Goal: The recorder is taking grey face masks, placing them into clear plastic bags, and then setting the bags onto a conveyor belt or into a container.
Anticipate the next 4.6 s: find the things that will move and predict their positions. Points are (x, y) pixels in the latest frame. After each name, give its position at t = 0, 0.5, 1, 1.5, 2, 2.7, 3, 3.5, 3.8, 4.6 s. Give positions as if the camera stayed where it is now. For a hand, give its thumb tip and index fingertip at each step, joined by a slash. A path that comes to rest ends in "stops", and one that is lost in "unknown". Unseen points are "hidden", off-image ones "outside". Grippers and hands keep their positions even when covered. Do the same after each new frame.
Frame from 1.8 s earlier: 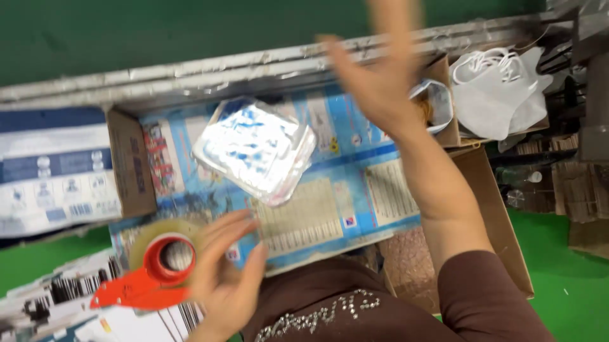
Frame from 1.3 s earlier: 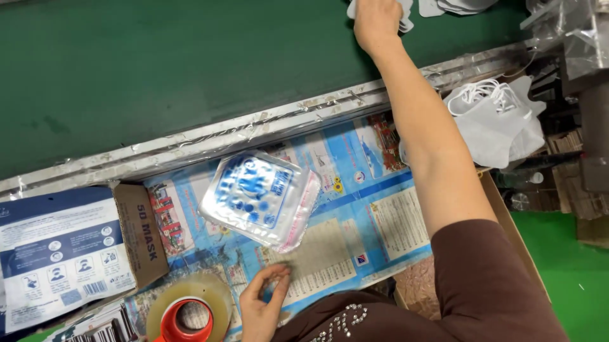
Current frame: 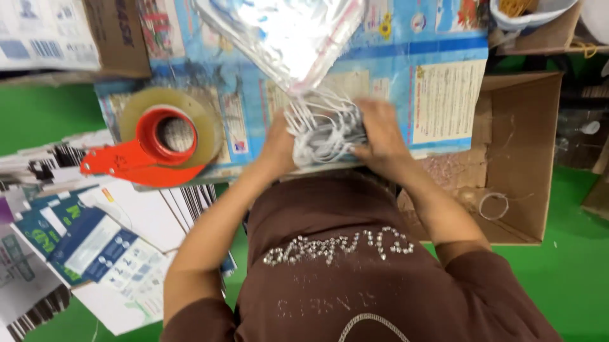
stack of grey face masks: (326, 133) (348, 160) (357, 129) (371, 33) (371, 78) (372, 115) (348, 125) (366, 124) (358, 138) (387, 140)
clear plastic bag with blue print: (284, 28) (284, 28) (284, 28) (276, 0) (273, 75) (359, 128) (346, 133) (353, 122) (351, 125) (371, 126)
left hand: (330, 151)/(330, 122) (335, 164)/(339, 127) (329, 123)/(334, 98) (307, 16)/(304, 13) (334, 118)/(332, 106) (346, 154)/(342, 102) (349, 165)/(349, 127) (334, 142)/(339, 133) (342, 131)/(351, 103) (348, 133)/(358, 96)
right hand: (346, 146)/(354, 103) (346, 143)/(344, 118) (342, 145)/(335, 94) (348, 62)/(344, 51) (345, 106)/(347, 93) (359, 145)/(351, 123) (355, 153)/(340, 137) (386, 107)/(385, 101) (382, 120)/(384, 115) outside

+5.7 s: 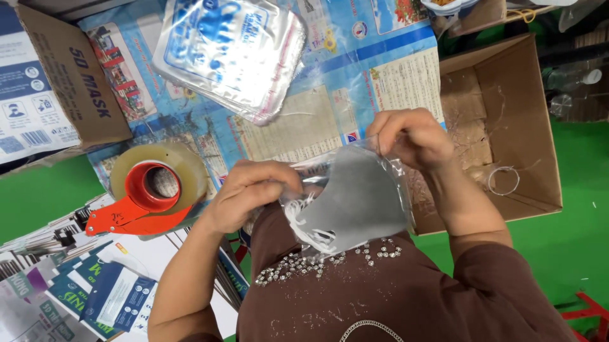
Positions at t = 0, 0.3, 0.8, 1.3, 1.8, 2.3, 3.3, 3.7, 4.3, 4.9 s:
stack of grey face masks: (350, 201) (346, 158) outside outside hidden hidden hidden hidden hidden hidden
clear plastic bag with blue print: (344, 199) (342, 155) outside outside hidden hidden hidden hidden hidden hidden
stack of grey face masks: hidden hidden hidden outside (287, 121) (316, 149) (328, 192) (322, 51) (333, 96) (340, 160)
clear plastic bag with blue print: (228, 55) (228, 55) (228, 55) (228, 55) (228, 55) (228, 55) (228, 55) (215, 48) (229, 50) (329, 158)
left hand: (277, 186)/(291, 192) (286, 170)/(288, 166) (105, 48)/(66, 23) (198, 110)/(181, 87) (281, 137)/(261, 102) (260, 185)/(295, 142) (314, 193)/(330, 178) (254, 66)/(243, 48) (260, 94)/(256, 88) (312, 184)/(320, 151)
right hand: (413, 138)/(388, 150) (378, 103)/(382, 88) unknown

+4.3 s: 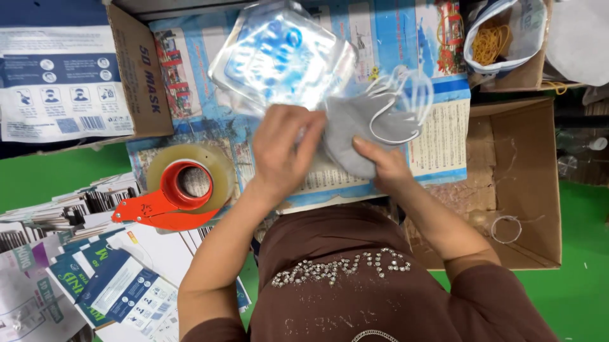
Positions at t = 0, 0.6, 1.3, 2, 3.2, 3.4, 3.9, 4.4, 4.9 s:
stack of grey face masks: (369, 128) (371, 190) (346, 187) (340, 211) (362, 203) (353, 221) (344, 217) outside hidden
clear plastic bag with blue print: (284, 71) (352, 186) (349, 179) (343, 185) (358, 181) (347, 213) (341, 210) outside hidden
left hand: (314, 119)/(313, 114) (347, 210)/(361, 181) (343, 188)/(334, 179) (343, 194)/(333, 137) (336, 178)/(351, 154) (315, 187)/(336, 169) (303, 215)/(301, 210) outside (342, 159)/(346, 152)
right hand: (360, 141)/(353, 125) (338, 195)/(333, 169) (362, 180)/(368, 177) (342, 149)/(341, 132) (416, 186)/(409, 153) (387, 182)/(383, 173) (381, 190)/(384, 181) (404, 122)/(406, 109) (386, 78)/(394, 48)

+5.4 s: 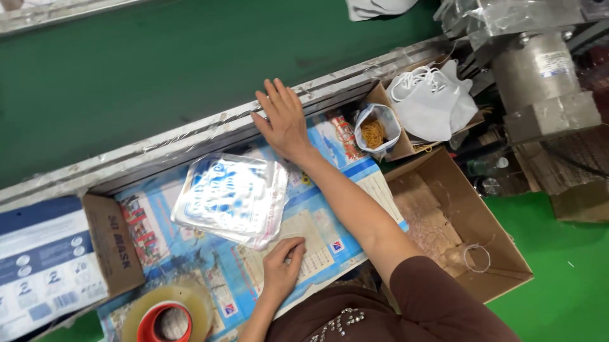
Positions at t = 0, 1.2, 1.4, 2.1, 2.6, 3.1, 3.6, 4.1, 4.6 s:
stack of grey face masks: (381, 8) (263, 39) (269, 158) (336, 247) (292, 288) (292, 273) (312, 296) (319, 306) (308, 216)
left hand: (301, 247)/(302, 241) (294, 253)/(292, 246) (259, 262)/(227, 225) (259, 324)/(257, 271) (299, 302)/(280, 272) (245, 296)/(291, 279) (299, 298)/(297, 267) (302, 305)/(306, 279) (257, 248)/(254, 239)
right hand: (253, 116)/(259, 91) (275, 34)/(266, 18) (301, 165)/(295, 148) (311, 296)/(295, 252) (299, 295)/(286, 260) (307, 291)/(296, 258) (307, 267)/(294, 250) (310, 285)/(293, 264) (303, 235)/(294, 224)

